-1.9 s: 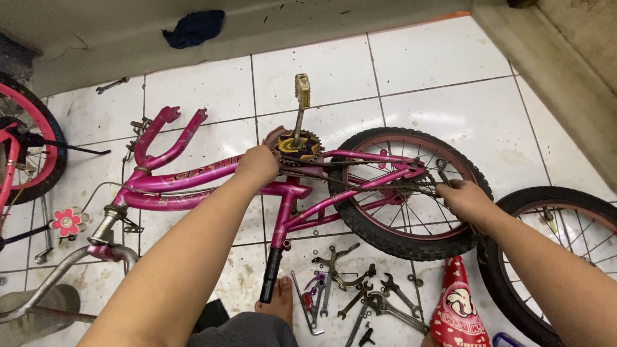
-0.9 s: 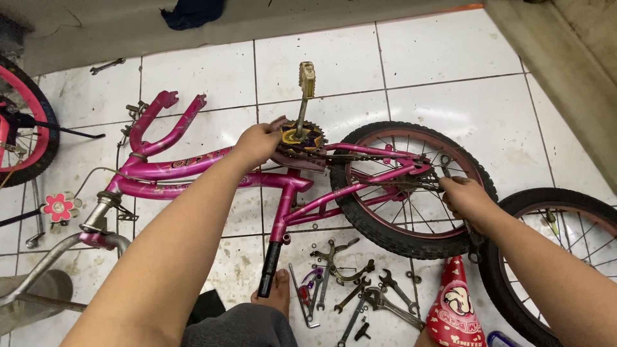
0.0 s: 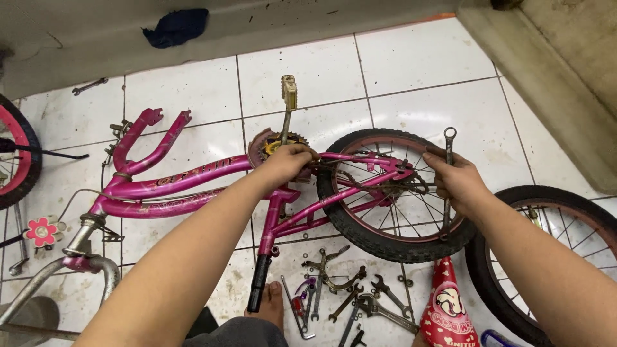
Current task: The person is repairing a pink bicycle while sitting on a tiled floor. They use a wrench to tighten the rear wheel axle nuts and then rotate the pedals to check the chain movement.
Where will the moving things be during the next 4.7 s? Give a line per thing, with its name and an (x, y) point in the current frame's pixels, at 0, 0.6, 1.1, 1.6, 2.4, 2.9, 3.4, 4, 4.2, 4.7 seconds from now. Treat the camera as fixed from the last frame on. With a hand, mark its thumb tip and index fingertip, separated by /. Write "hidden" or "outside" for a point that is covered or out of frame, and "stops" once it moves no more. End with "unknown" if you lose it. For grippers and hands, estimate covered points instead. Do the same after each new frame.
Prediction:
long ring wrench: (448, 181) (401, 158) (402, 154) (400, 152) (385, 153) (378, 177) (360, 185) (403, 176) (413, 177) (411, 180)
bicycle chain: (352, 180) (346, 177) (346, 174) (347, 177) (353, 182) (358, 180) (368, 171) (362, 170) (368, 175) (368, 178)
left hand: (310, 158)/(318, 157) (296, 150)/(290, 156) (284, 134)/(283, 136) (303, 148)/(297, 145) (362, 178)/(335, 146) (359, 182)/(358, 167) (353, 156)/(345, 156) (342, 163)/(337, 157) (348, 206)/(347, 198) (325, 294)/(330, 270)
right hand: (424, 155)/(429, 153) (389, 162)/(395, 151) (386, 157)/(394, 151) (385, 156)/(390, 151) (367, 157)/(366, 154) (369, 185)/(369, 174) (346, 204)/(356, 181) (387, 187)/(389, 184) (389, 181)/(394, 181) (372, 177)/(382, 177)

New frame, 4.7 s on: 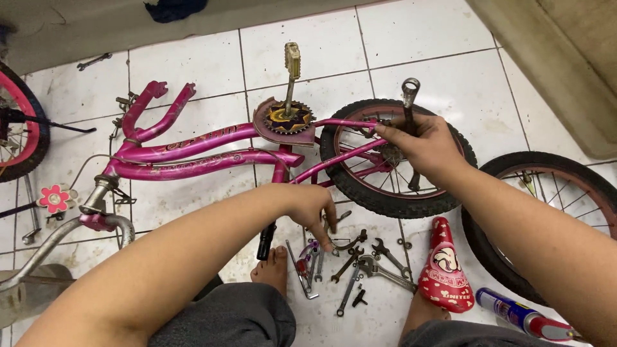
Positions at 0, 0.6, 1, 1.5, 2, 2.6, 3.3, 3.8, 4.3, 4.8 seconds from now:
long ring wrench: (412, 132) (338, 144) (448, 150) (426, 163) (429, 161) (436, 161) (445, 163) (447, 163) (447, 159) (452, 158)
bicycle chain: (371, 133) (358, 133) (347, 147) (343, 156) (342, 157) (348, 153) (351, 149) (350, 148) (350, 149) (344, 147)
left hand: (329, 246)/(334, 228) (314, 117)/(318, 123) (266, 98)/(271, 97) (299, 112)/(301, 121) (283, 133)/(281, 137) (287, 111)/(298, 115) (303, 132)/(283, 126) (289, 135)/(275, 127) (289, 131)/(286, 132) (270, 126)/(273, 119)
right hand: (375, 131)/(384, 132) (331, 163)/(330, 137) (418, 135)/(427, 137) (410, 151)/(411, 151) (412, 141)/(421, 146) (424, 138)/(430, 144) (436, 140)/(442, 150) (437, 141)/(438, 154) (432, 138)/(433, 156) (433, 137)/(442, 148)

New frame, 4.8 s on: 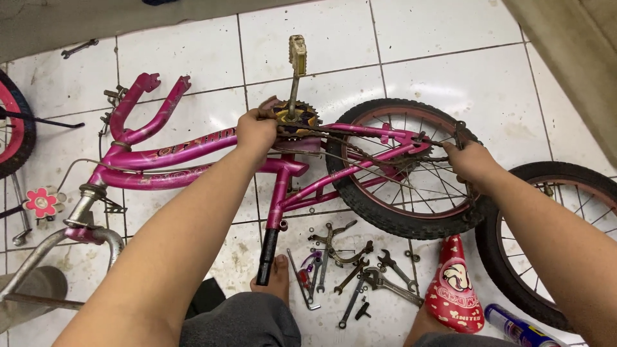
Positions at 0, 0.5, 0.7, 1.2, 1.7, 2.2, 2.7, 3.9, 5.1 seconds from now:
long ring wrench: (467, 168) (473, 169) (473, 169) (471, 167) (464, 168) (456, 163) (451, 164) (450, 167) (449, 160)
left hand: (273, 127)/(277, 119) (278, 137)/(287, 133) (280, 142)/(285, 134) (283, 140)/(294, 127) (279, 126)/(291, 120) (274, 124)/(277, 119) (263, 126)/(266, 123) (256, 124)/(250, 116) (286, 120)/(265, 100)
right hand: (448, 145)/(456, 156) (454, 146)/(456, 160) (455, 145)/(457, 160) (451, 150)/(457, 157) (442, 158)/(449, 151) (439, 148)/(446, 146) (437, 144)/(443, 149) (433, 147)/(437, 144) (411, 162)/(433, 144)

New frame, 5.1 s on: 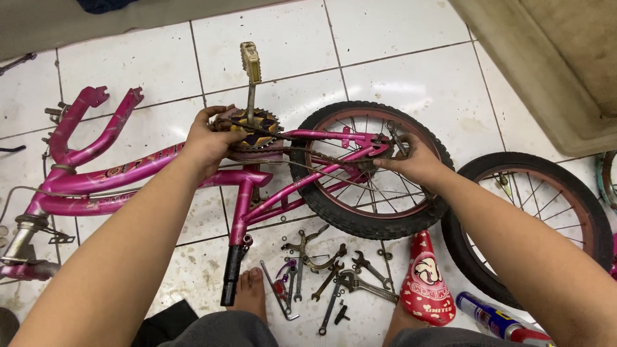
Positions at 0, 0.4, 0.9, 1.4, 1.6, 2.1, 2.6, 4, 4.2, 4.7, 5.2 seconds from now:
long ring wrench: (409, 159) (409, 156) (370, 182) (375, 183) (379, 183) (397, 177) (384, 185) (381, 222) (382, 241) (407, 251) (390, 294)
bicycle chain: (318, 157) (315, 157) (317, 158) (321, 160) (323, 157) (319, 162) (318, 160) (324, 169) stops
left hand: (245, 132)/(222, 112) (247, 128)/(229, 109) (258, 146)/(251, 135) (261, 145)/(250, 136) (257, 145)/(248, 134) (261, 157)/(250, 133) (272, 159)/(255, 136) (364, 210)/(365, 189) (359, 226)/(363, 207) (330, 262)/(326, 254) (319, 277)/(326, 271)
right hand: (374, 164)/(393, 145) (374, 162)/(393, 141) (369, 179)/(355, 160) (378, 185)/(360, 159) (380, 185)/(362, 162) (386, 173)/(379, 154) (381, 185)/(367, 169) (360, 200)/(360, 185) (361, 218)/(363, 204) (380, 252)/(381, 239) (360, 273)/(360, 272)

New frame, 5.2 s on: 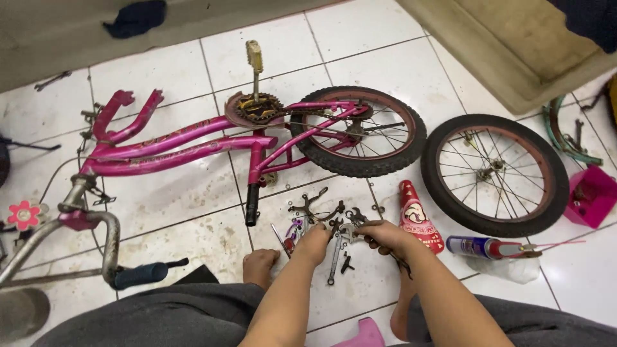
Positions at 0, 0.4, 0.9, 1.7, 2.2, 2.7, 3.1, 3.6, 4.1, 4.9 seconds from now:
long ring wrench: (386, 246) (372, 233) (369, 226) (397, 187) (401, 181) (399, 186) (393, 188) (351, 230) (323, 237) (332, 246)
left hand: (321, 242)/(327, 237) (265, 219)/(273, 216) (259, 203)/(254, 210) (251, 203)/(242, 206) (244, 206)/(239, 201) (246, 207)/(243, 198) (252, 202)/(245, 198) (237, 238)/(226, 237) (223, 262)/(226, 247) (98, 253)/(53, 278)
right hand: (356, 229)/(357, 232) (354, 214)/(358, 215) (354, 198)/(358, 204) (403, 148)/(397, 169) (400, 154)/(404, 167) (404, 160)/(407, 172) (417, 161)/(404, 171) (339, 209)/(344, 210) (324, 236)/(330, 236) (329, 168)/(319, 168)

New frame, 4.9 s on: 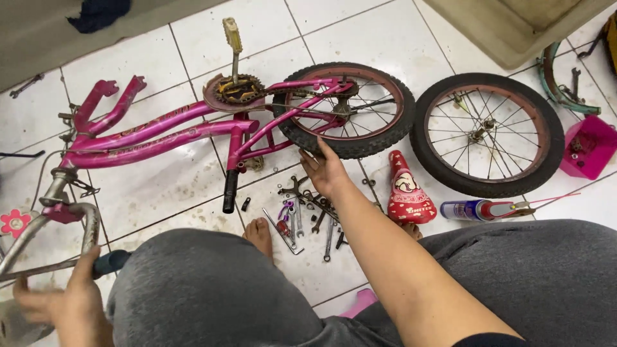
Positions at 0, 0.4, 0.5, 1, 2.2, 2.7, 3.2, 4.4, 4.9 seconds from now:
pink bicycle: (238, 126) (234, 129) (234, 130) (225, 130) (244, 131) (250, 129) (249, 125) (251, 95) (239, 80)
left hand: (95, 247)/(54, 276) (81, 261)/(103, 261) (88, 258)/(101, 262) (60, 267)/(81, 270) (134, 268)/(161, 268) (140, 250)/(157, 250) (119, 243)/(132, 253) unknown
right hand: (320, 140)/(311, 141) (318, 143)/(315, 144) (319, 143)/(315, 144) (334, 132)/(327, 136) (374, 127)/(366, 131) (335, 138)/(321, 150) (230, 179)/(232, 184) (221, 84)/(225, 92) outside/(213, 20)

